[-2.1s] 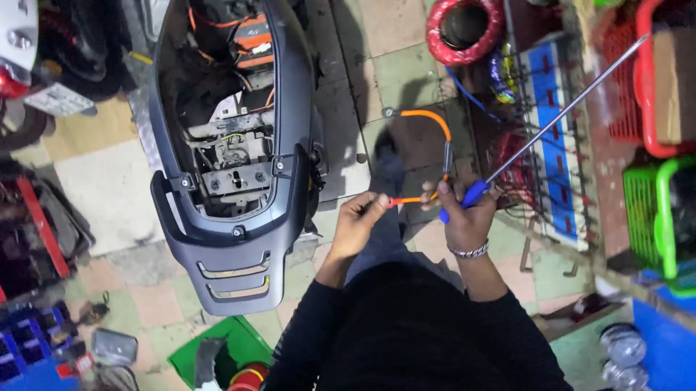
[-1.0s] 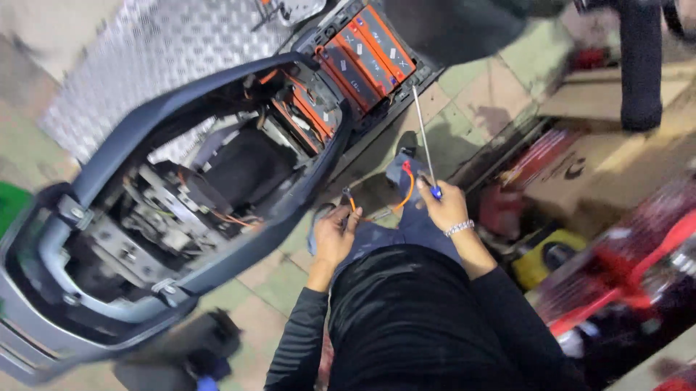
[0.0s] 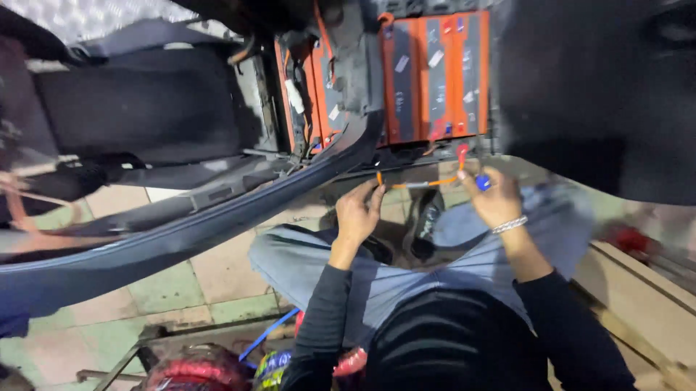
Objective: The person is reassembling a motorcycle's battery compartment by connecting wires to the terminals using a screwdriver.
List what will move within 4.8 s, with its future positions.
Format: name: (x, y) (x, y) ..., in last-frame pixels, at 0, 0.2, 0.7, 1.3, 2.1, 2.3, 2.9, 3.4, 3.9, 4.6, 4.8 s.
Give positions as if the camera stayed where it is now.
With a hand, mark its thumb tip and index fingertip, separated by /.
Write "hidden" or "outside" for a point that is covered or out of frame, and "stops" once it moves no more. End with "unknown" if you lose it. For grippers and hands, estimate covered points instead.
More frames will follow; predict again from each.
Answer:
long screwdriver with blue handle: (481, 157) (464, 139) (453, 132) (459, 122) (479, 109) (495, 126) (489, 125) (494, 119) (480, 116) (471, 116) (460, 126)
short orange battery jumper cable: (419, 185) (406, 169) (404, 161) (402, 164) (417, 155) (424, 158) (423, 150) (431, 147) (427, 151) (421, 150) (421, 150)
left hand: (383, 187)/(381, 184) (376, 176)/(373, 171) (375, 173)/(373, 171) (373, 171)/(371, 167) (384, 164)/(387, 158) (391, 165)/(394, 158) (391, 159)/(393, 153) (406, 160)/(404, 157) (407, 155)/(400, 156) (378, 189)/(387, 182) (365, 209)/(369, 210)
right hand: (465, 177)/(469, 178) (440, 161)/(443, 157) (434, 159)/(435, 156) (436, 152)/(443, 143) (462, 144)/(473, 151) (463, 149)/(479, 162) (468, 156)/(476, 159) (463, 141)/(475, 151) (459, 133)/(467, 136) (456, 144)/(476, 126) (452, 167)/(467, 137)

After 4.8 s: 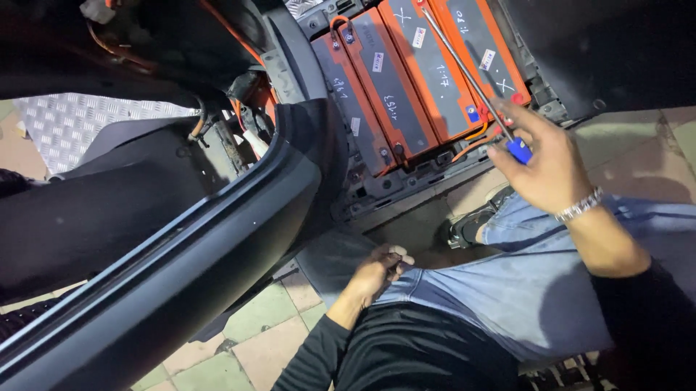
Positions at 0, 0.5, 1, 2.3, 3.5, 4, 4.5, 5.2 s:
long screwdriver with blue handle: (476, 89) (481, 207) (466, 266) (466, 273) (487, 248) (472, 265) (491, 263) (500, 246)
orange lead wire with red terminal cap: (476, 143) (433, 130) stops
left hand: (398, 254)/(405, 254) (392, 186)/(394, 181) (388, 185)/(395, 179) (388, 195)/(393, 191) unknown
right hand: (490, 152)/(493, 99) (504, 265)/(504, 237) (496, 316)/(481, 273) (492, 319)/(472, 286) (499, 303)/(488, 275) (493, 315)/(480, 287) (485, 294)/(488, 269) (488, 240)/(482, 220)

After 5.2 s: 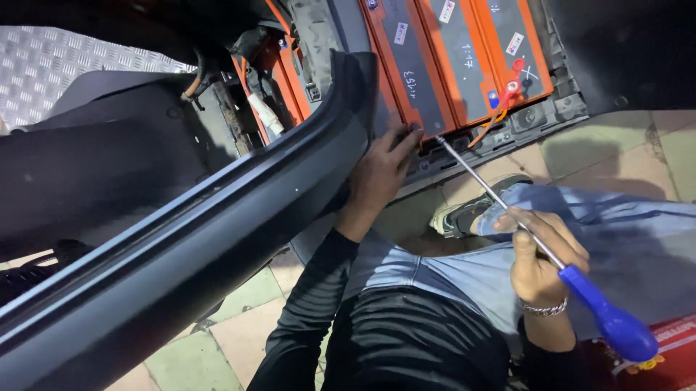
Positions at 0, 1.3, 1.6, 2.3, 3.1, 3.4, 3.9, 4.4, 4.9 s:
long screwdriver with blue handle: (533, 237) (507, 124) (472, 89) (455, 79) (450, 74) (460, 78) (455, 81) (460, 77) (480, 79)
short orange battery jumper cable: (465, 128) (448, 134) (439, 134) (437, 135) (431, 137) (434, 138) (436, 138) (435, 136) (447, 130)
left hand: (408, 150)/(421, 128) (420, 131)/(411, 108) (427, 131)/(408, 105) (426, 133)/(409, 106) (425, 133)/(408, 106) (425, 133)/(410, 108) (425, 134)/(410, 111) (426, 129)/(412, 108) (420, 123)/(417, 118)
right hand: (522, 231)/(513, 210) (455, 125)/(453, 121) (426, 102)/(436, 103) (440, 99)/(441, 94) (427, 96)/(435, 95) (428, 93)/(439, 93) (436, 98)/(437, 98) (435, 93)/(434, 92) (504, 83)/(476, 105)

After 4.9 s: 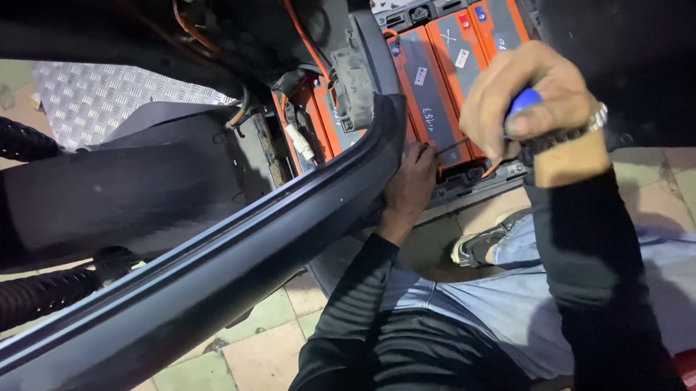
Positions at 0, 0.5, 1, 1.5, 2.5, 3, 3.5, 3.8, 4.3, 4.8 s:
long screwdriver with blue handle: (495, 122) (497, 106) (500, 69) (579, 206) (537, 179) (535, 178) (546, 173) (547, 155) (503, 179) (503, 182)
short orange battery jumper cable: (463, 164) (451, 171) (469, 163) (474, 167) (516, 159) (534, 159) (542, 159) (536, 163) (521, 172) (545, 156)
orange lead wire with red terminal cap: (494, 168) (501, 161) (505, 156) (509, 152) (514, 144) (514, 145) (511, 152) (518, 150) (523, 159) (500, 176)
left hand: (437, 157)/(435, 153) (442, 168)/(437, 156) (440, 166)/(436, 161) (435, 228)/(432, 217) (515, 135)/(510, 126) (526, 137)/(527, 130) (527, 140)/(514, 123) (533, 134)/(540, 121) (539, 169)/(540, 154) (517, 188)/(505, 179)
right hand: (514, 126)/(492, 142) (476, 127)/(510, 144) (496, 20)/(494, 88) (514, 142)/(520, 128) (505, 147)/(513, 143) (497, 150)/(507, 147) (503, 155)/(511, 152) (515, 157)/(524, 141) (495, 181)/(508, 178) (501, 186)/(497, 178)

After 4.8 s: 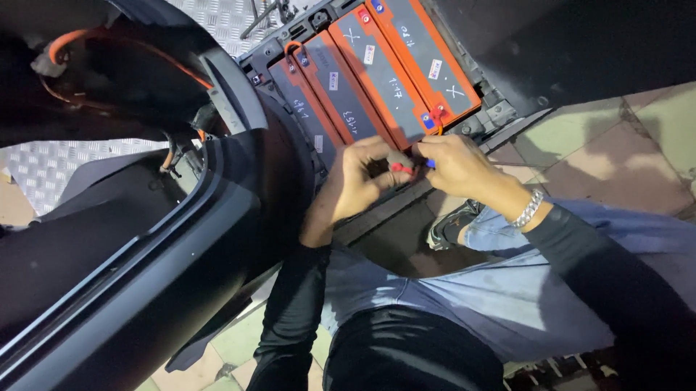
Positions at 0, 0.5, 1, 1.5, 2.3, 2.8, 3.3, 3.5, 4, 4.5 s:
long screwdriver with blue handle: (432, 167) (464, 129) (464, 167) (475, 155) (455, 124) (463, 130) (477, 154) (476, 149) (465, 133) (538, 101)
short orange battery jumper cable: (415, 150) (392, 150) (392, 150) (392, 150) (430, 143) (432, 143) (432, 147) (431, 148) stops
orange lead wire with red terminal cap: (402, 169) (399, 151) (408, 133) (397, 147) (403, 162) stops
left hand: (414, 181)/(401, 174) (411, 155)/(401, 148) (409, 129)/(398, 123) (400, 147)/(393, 139) (438, 129)/(436, 125) (424, 132)/(420, 120) (424, 129)/(420, 122) (427, 118)/(425, 107) (429, 116)/(427, 110) (424, 112)/(424, 109)
right hand: (431, 171)/(425, 164) (440, 142)/(433, 131) (413, 141)/(412, 121) (428, 128)/(430, 121) (427, 132)/(431, 113) (427, 132)/(433, 115) (427, 132)/(434, 117) (428, 132)/(433, 119) (435, 126)/(438, 114) (597, 2)/(570, 57)

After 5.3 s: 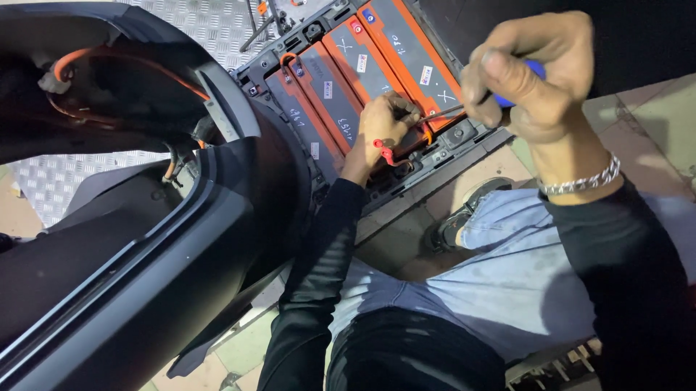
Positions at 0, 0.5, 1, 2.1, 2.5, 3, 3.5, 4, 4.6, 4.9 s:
long screwdriver with blue handle: (478, 102) (453, 61) (444, 60) (444, 58) (441, 60) (432, 61) (421, 46) (428, 60) (482, 154) (469, 131)
left hand: (416, 114)/(418, 112) (440, 116)/(433, 103) (433, 115)/(426, 103) (428, 114)/(431, 95) (426, 110)/(428, 100) (428, 112)/(431, 103) (421, 124)/(423, 120) (415, 122)/(424, 109) (414, 118)/(409, 101) (344, 111)/(343, 108)
right hand: (482, 49)/(471, 85) (464, 22)/outside (416, 83)/(439, 80) (421, 76)/(448, 79) (423, 79)/(453, 89) outside/(453, 35) outside/(430, 39) (433, 2)/(457, 17) (437, 95)/(449, 104) (419, 107)/(418, 100)

